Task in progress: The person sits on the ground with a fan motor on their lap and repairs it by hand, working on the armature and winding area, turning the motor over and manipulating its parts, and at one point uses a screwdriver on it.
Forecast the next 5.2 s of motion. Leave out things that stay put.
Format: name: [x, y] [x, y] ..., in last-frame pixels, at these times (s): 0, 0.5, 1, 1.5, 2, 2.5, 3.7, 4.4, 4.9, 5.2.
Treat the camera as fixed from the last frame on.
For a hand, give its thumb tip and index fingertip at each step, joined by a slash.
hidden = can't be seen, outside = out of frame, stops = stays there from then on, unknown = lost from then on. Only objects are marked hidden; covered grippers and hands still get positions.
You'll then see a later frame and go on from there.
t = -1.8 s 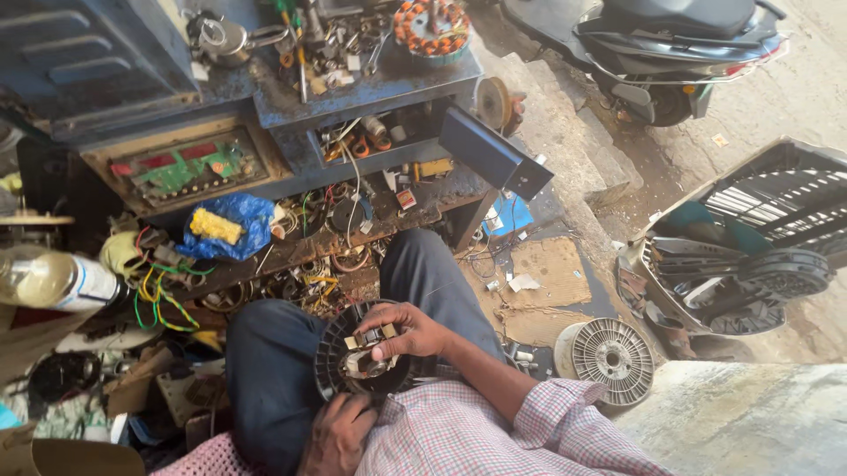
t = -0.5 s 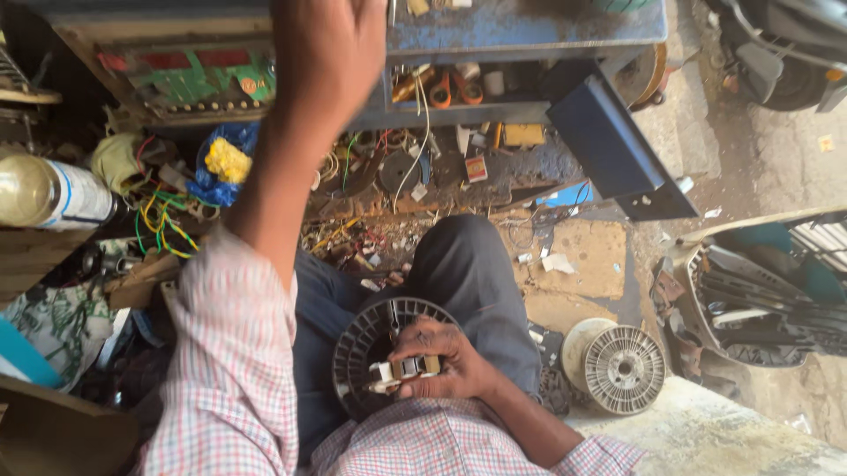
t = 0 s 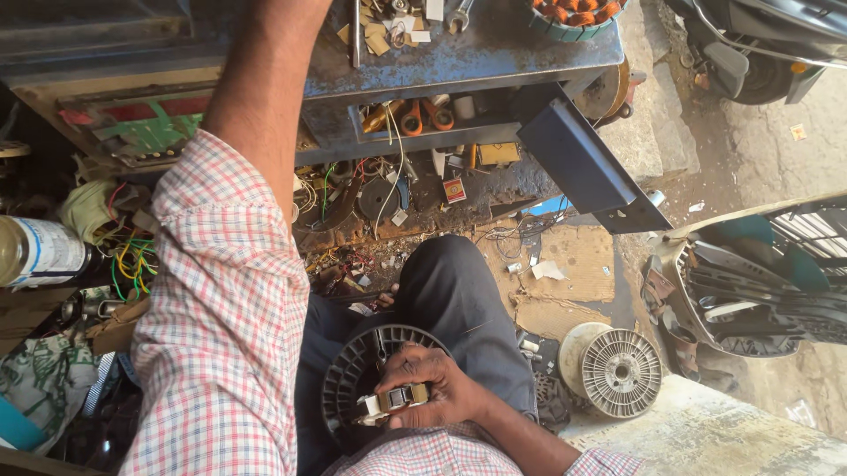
fan motor armature on round black ribbed base: [394, 397] [391, 399] [392, 395] [395, 384] [399, 379] [398, 384] [401, 402] [401, 402] [395, 404] [406, 404]
green-handled screwdriver: hidden hidden [238, 45] outside outside outside [407, 444] stops
right hand: [395, 427]/[382, 390] [390, 426]/[376, 392] [392, 419]/[379, 382] [395, 406]/[387, 368] [396, 405]/[386, 363] [390, 415]/[381, 370] [431, 361]/[426, 353] [459, 448]/[456, 389] [425, 382]/[418, 380] [433, 312]/[440, 302]

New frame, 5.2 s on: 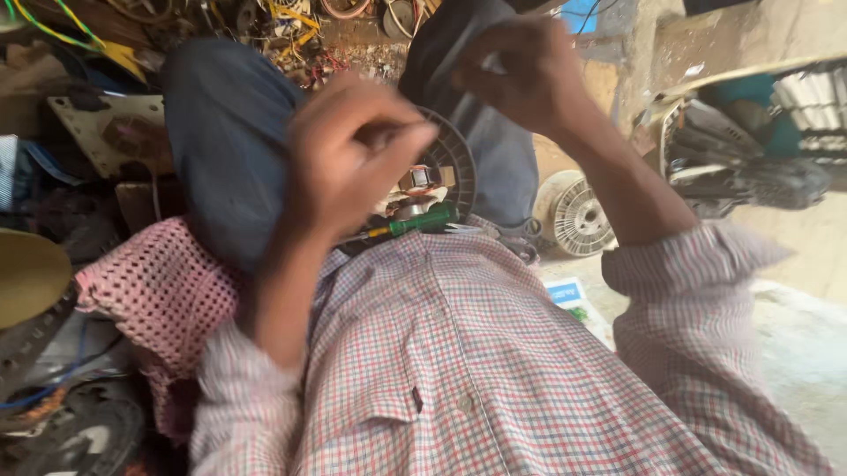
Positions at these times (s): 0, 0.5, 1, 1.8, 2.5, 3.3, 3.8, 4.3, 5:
fan motor armature on round black ribbed base: [418, 181] [409, 182] [416, 176] [381, 173] [407, 166] [400, 162] [398, 172] [397, 174] [410, 169]
left hand: [429, 146]/[405, 137] [399, 224]/[388, 222] [420, 189]/[413, 177] [400, 212]/[401, 200] [390, 165]/[386, 155] [407, 108]/[393, 100] [415, 100]/[402, 102] [418, 126]/[404, 125] [407, 188]/[410, 164]
right hand: [450, 90]/[459, 79] [424, 147]/[413, 143] [440, 227]/[431, 224] [408, 204]/[408, 196] [374, 99]/[379, 84] [400, 91]/[406, 80] [436, 142]/[434, 134] [448, 105]/[454, 95] [438, 243]/[445, 234]

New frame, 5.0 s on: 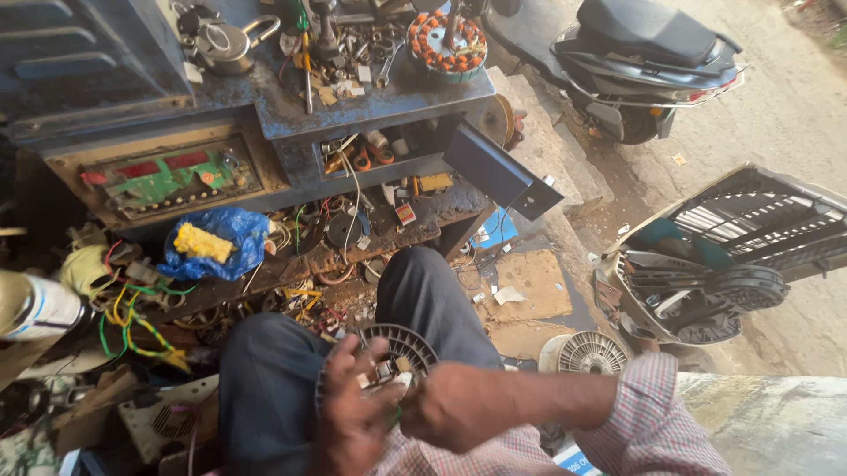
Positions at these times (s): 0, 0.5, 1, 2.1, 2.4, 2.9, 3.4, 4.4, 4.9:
left hand: [386, 391]/[384, 372] [388, 401]/[381, 392] [398, 390]/[384, 350] [360, 310]/[352, 308] [356, 312]/[347, 311] stops
right hand: [421, 430]/[425, 421] [368, 374]/[367, 367] [360, 340]/[358, 331] stops

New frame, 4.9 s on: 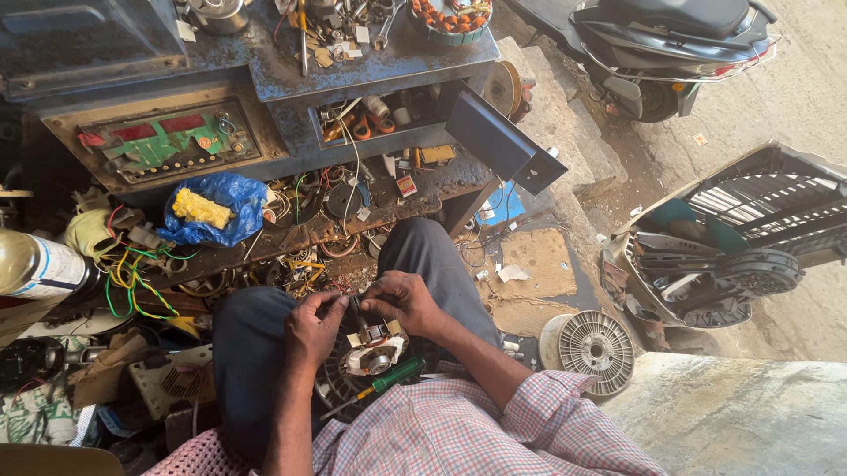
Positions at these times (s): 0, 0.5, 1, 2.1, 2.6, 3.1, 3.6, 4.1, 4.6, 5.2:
left hand: [352, 286]/[344, 283] [353, 287]/[344, 284] [353, 286]/[345, 284] [352, 286]/[344, 284] [351, 286]/[343, 283] [408, 347]/[401, 337] [400, 350]/[393, 334] [369, 346]/[365, 340] stops

